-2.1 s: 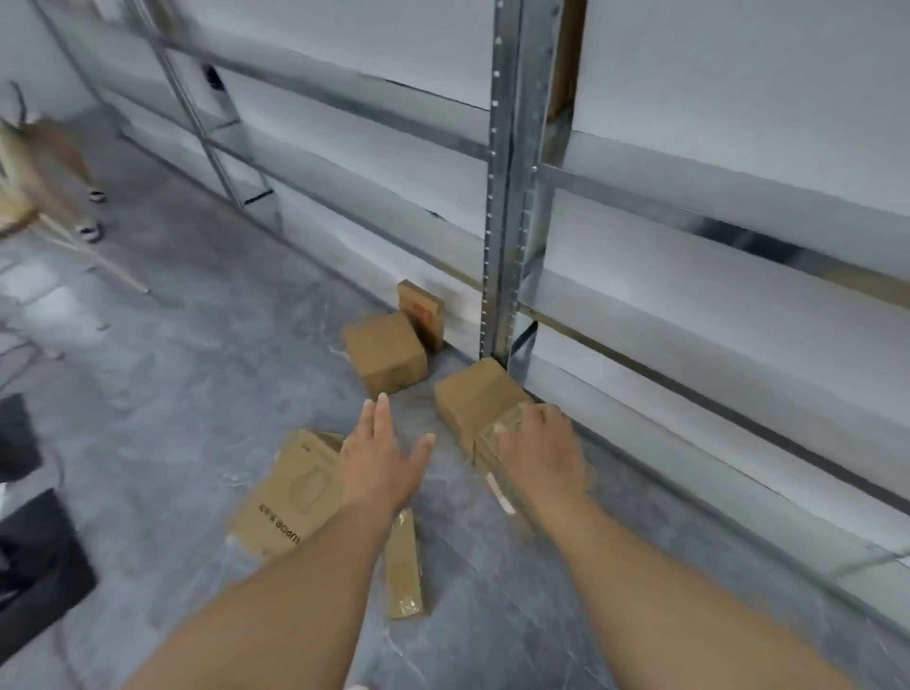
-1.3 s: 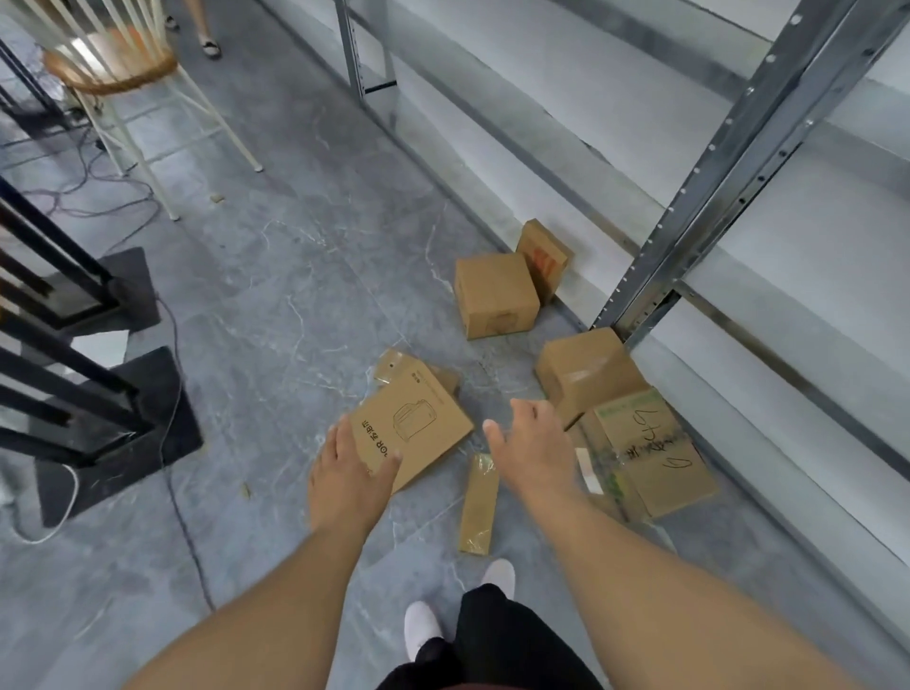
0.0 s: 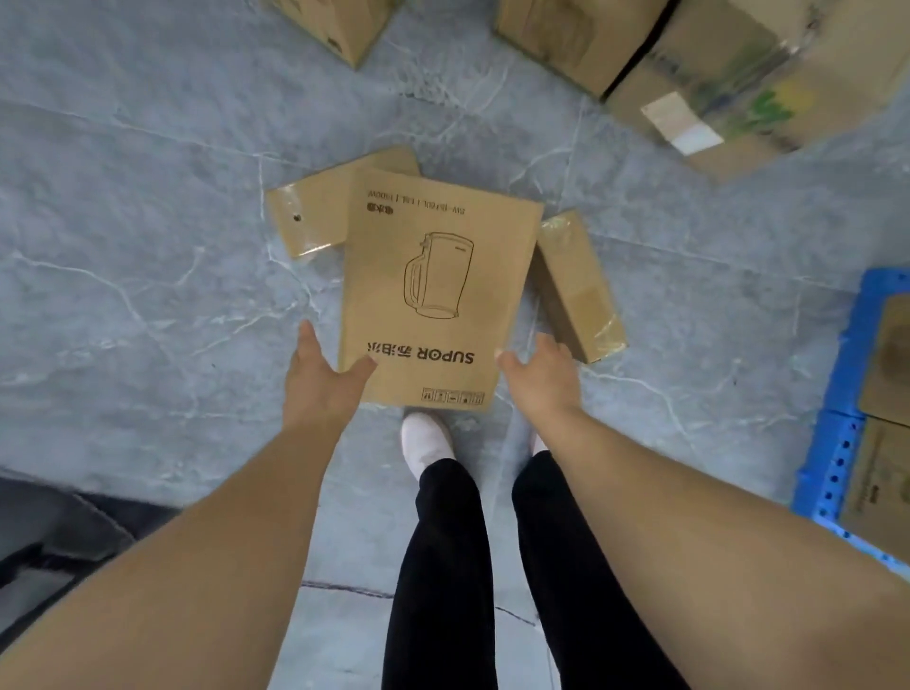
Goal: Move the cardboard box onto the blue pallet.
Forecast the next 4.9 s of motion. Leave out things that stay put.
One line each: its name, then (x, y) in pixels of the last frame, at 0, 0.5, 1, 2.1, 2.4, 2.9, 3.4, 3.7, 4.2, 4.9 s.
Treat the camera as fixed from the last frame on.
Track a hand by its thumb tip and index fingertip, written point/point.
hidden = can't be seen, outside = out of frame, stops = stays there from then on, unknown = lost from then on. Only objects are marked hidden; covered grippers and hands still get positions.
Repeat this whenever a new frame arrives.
SUPOR kettle cardboard box: (434, 289) (441, 290) (612, 265) outside outside outside outside outside outside outside
left hand: (371, 351)/(301, 317) (385, 341)/(357, 309) (526, 337)/(466, 252) unknown
right hand: (499, 345)/(531, 340) (497, 332)/(509, 319) (770, 346)/(747, 312) unknown

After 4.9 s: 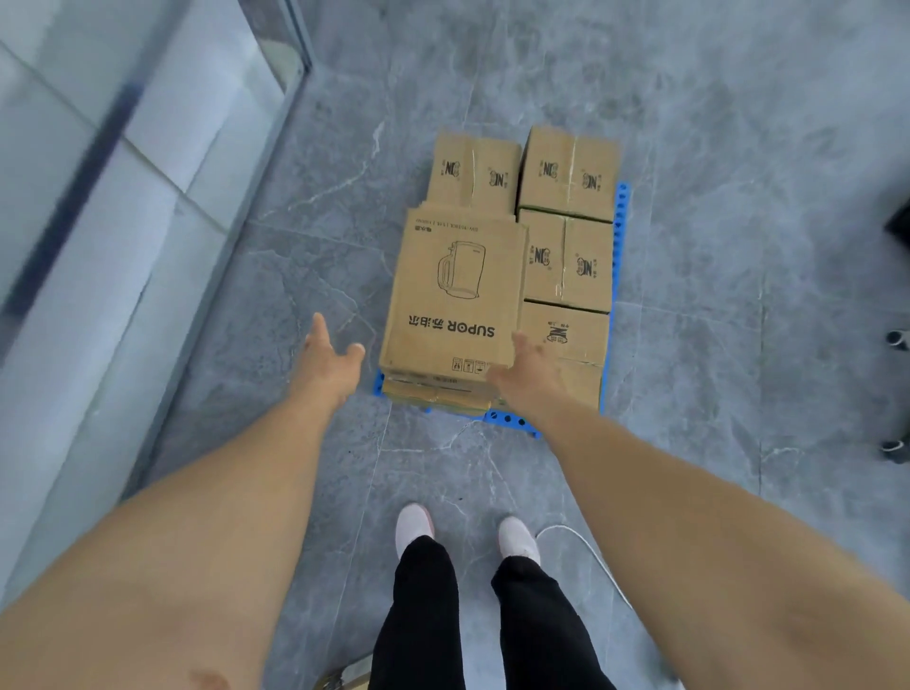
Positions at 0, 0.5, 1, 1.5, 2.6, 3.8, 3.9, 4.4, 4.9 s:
left hand: (354, 341)/(309, 310) (332, 509)/(251, 501) outside outside outside outside outside outside (85, 661)/outside
right hand: (493, 368)/(512, 330) (453, 440)/(462, 399) outside/(274, 618) outside outside outside outside outside/(135, 671) (175, 568)/(194, 529)

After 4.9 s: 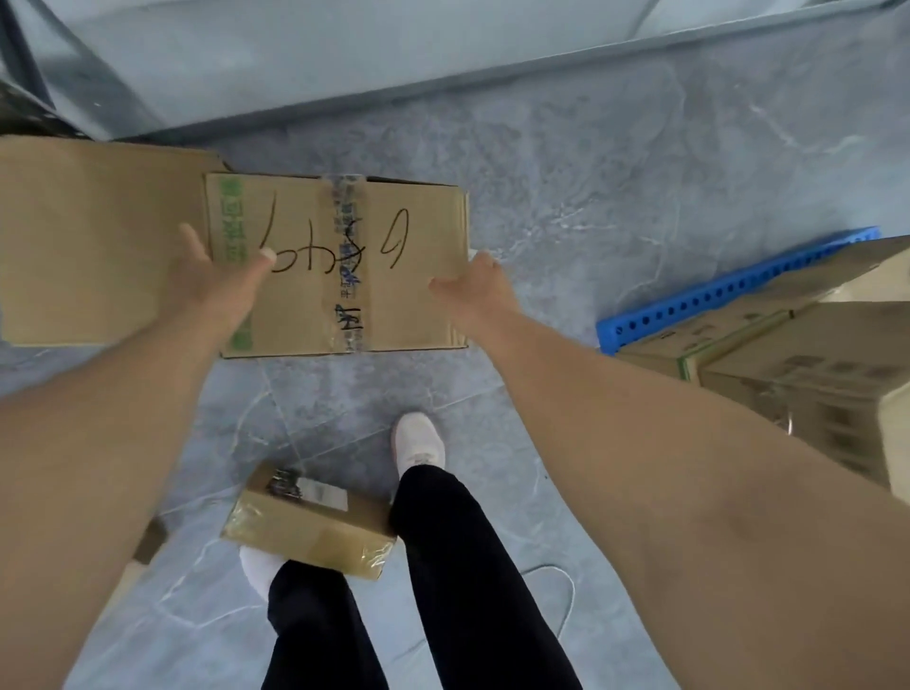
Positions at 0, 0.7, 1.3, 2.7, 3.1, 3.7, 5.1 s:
taped cardboard box with handwriting: (338, 265) (356, 363) (402, 568) outside outside outside outside
left hand: (269, 244)/(182, 220) (231, 349)/(233, 373) outside/(114, 611) outside outside outside outside
right hand: (433, 281)/(467, 264) (471, 335)/(476, 359) outside outside outside outside outside

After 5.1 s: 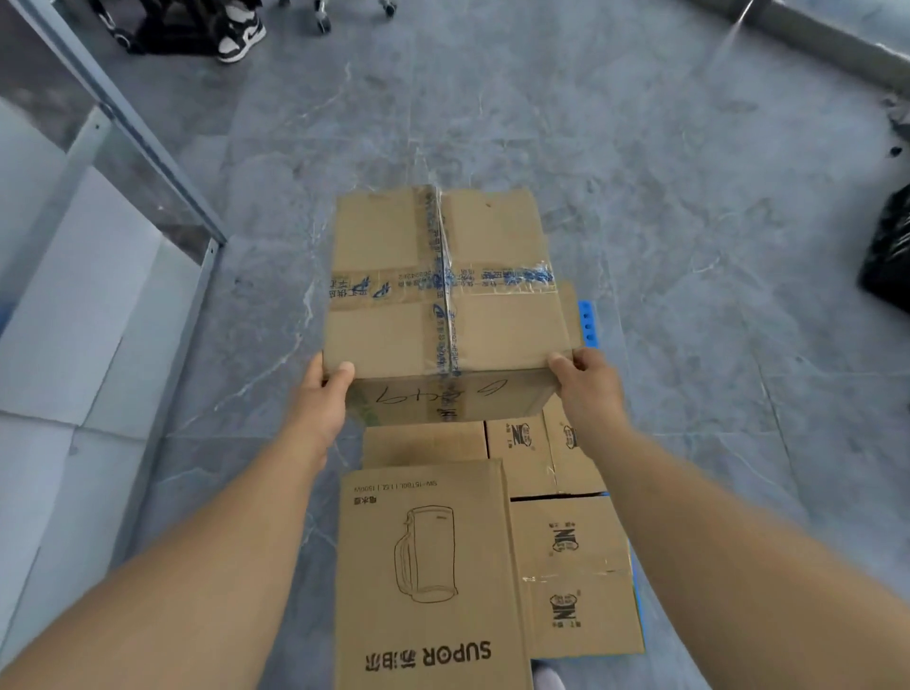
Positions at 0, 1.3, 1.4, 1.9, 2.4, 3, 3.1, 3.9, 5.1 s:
taped cardboard box with handwriting: (444, 299) (435, 379) (442, 383) stops
left hand: (346, 362)/(333, 347) (350, 456)/(321, 427) (349, 461)/(314, 434) (361, 565)/(278, 536) outside unknown
right hand: (554, 351)/(551, 364) (525, 449)/(536, 437) (532, 453)/(547, 436) (548, 529)/(552, 463) outside/(423, 687) unknown

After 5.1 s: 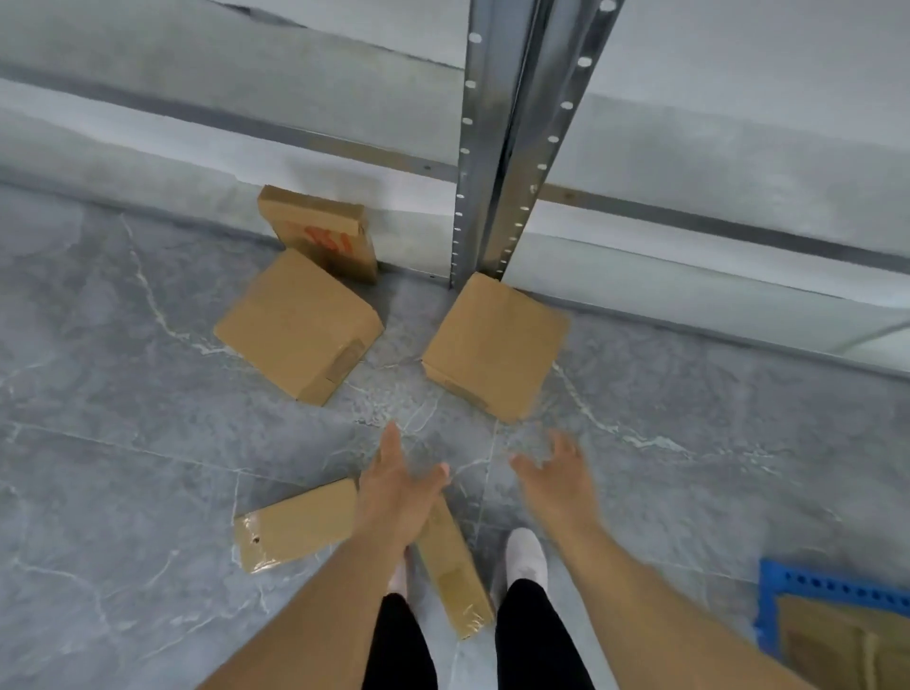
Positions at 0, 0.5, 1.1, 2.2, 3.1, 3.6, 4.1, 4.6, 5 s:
plain square cardboard box: (495, 346) (495, 346) (512, 373) outside hidden outside outside outside outside
left hand: (441, 457)/(386, 413) (447, 366)/(415, 335) (463, 385)/(449, 366) outside unknown
right hand: (512, 450)/(548, 426) (513, 399)/(540, 401) (545, 428)/(547, 432) outside unknown

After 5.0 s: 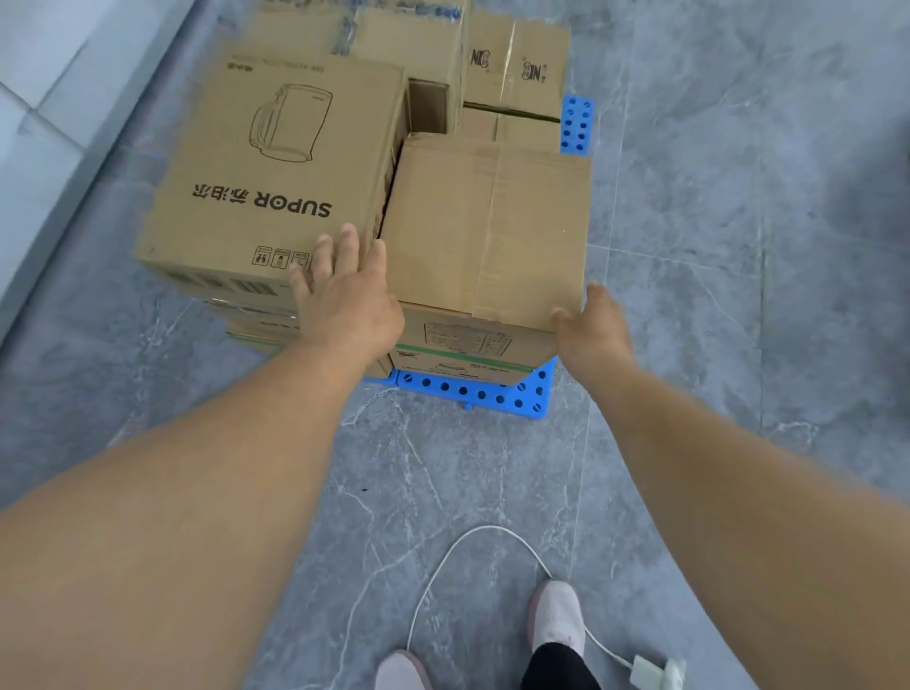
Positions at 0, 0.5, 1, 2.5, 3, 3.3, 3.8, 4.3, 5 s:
left hand: (378, 287)/(369, 226) (258, 397)/(156, 285) unknown
right hand: (562, 308)/(571, 290) (466, 403)/(492, 332) unknown

